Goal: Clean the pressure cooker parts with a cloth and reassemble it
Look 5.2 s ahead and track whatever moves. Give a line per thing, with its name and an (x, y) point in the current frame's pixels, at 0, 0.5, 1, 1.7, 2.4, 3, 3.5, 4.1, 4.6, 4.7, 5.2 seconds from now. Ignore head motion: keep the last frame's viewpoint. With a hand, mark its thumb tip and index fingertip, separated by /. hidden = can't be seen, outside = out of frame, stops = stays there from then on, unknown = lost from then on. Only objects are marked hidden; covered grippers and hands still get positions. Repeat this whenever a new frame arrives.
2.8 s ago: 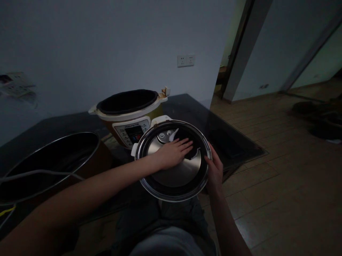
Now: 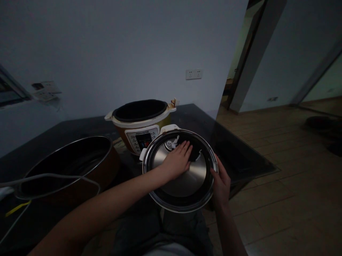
black and white cloth: (190, 150) (181, 164) (186, 158) (191, 151) (174, 178) (174, 147) (174, 153) (179, 148) (176, 159) (176, 155) (189, 154)
left hand: (191, 162)/(192, 147) (177, 184)/(184, 169) (183, 179)/(189, 161) (191, 166)/(192, 148) (170, 203)/(177, 183) (178, 164)/(174, 142) (174, 166)/(174, 151) (183, 155)/(178, 139) (174, 164)/(181, 155) (175, 161)/(183, 155) (188, 163)/(194, 156)

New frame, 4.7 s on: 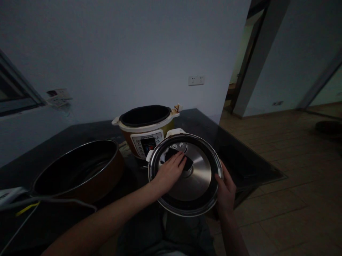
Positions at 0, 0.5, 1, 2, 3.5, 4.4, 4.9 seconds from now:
black and white cloth: (179, 160) (192, 158) (190, 151) (196, 202) (156, 187) (171, 137) (175, 136)
left hand: (178, 166)/(186, 159) (191, 168)/(197, 160) (189, 155)/(192, 147) (200, 220)/(208, 206) (154, 211)/(163, 197) (164, 150)/(166, 152) (171, 146)/(171, 151)

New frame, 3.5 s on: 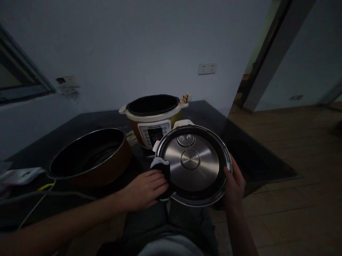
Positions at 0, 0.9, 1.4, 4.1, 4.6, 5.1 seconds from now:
black and white cloth: (162, 176) (179, 128) (184, 127) hidden hidden (227, 151)
left hand: (160, 198)/(170, 186) (172, 140)/(174, 143) (180, 137)/(178, 143) unknown

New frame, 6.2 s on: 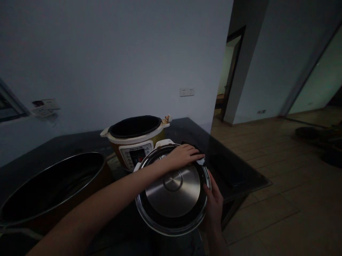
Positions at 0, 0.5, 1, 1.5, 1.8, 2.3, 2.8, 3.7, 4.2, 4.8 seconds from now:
black and white cloth: (194, 154) (172, 141) (162, 145) (165, 144) (163, 147) (167, 148) (147, 156) (120, 200) (120, 216) (127, 212)
left hand: (194, 159)/(203, 156) (170, 147)/(174, 144) (159, 154)/(166, 148) (161, 153)/(169, 148) (154, 157)/(163, 150) (163, 147)/(170, 144) (144, 158)/(153, 153) (119, 206)/(120, 194) (120, 198)/(122, 195) (135, 195)/(136, 194)

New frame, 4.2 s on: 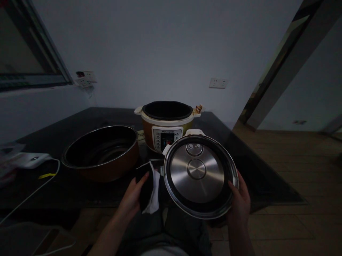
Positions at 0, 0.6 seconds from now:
black and white cloth: (148, 186) (155, 185)
left hand: (149, 172)/(150, 170) (163, 173)/(162, 172)

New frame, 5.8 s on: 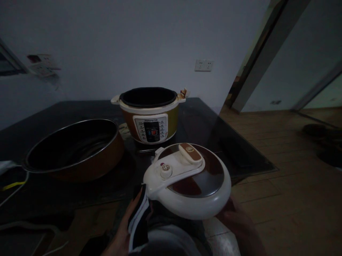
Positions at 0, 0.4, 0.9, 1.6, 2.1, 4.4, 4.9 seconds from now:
black and white cloth: (139, 220) (138, 212) (139, 150) (173, 149) (161, 158) (173, 151) (176, 150)
left hand: (144, 196)/(150, 191) (148, 185)/(151, 191) (143, 138)/(140, 133) (174, 153)/(177, 149) (163, 164)/(164, 151) (171, 158)/(177, 146) (178, 154)/(179, 144)
right hand: (224, 214)/(214, 194) (225, 194)/(215, 187) (223, 198)/(216, 189) (221, 199)/(215, 188) (220, 199)/(215, 191) (221, 199)/(216, 193) (221, 197)/(216, 189)

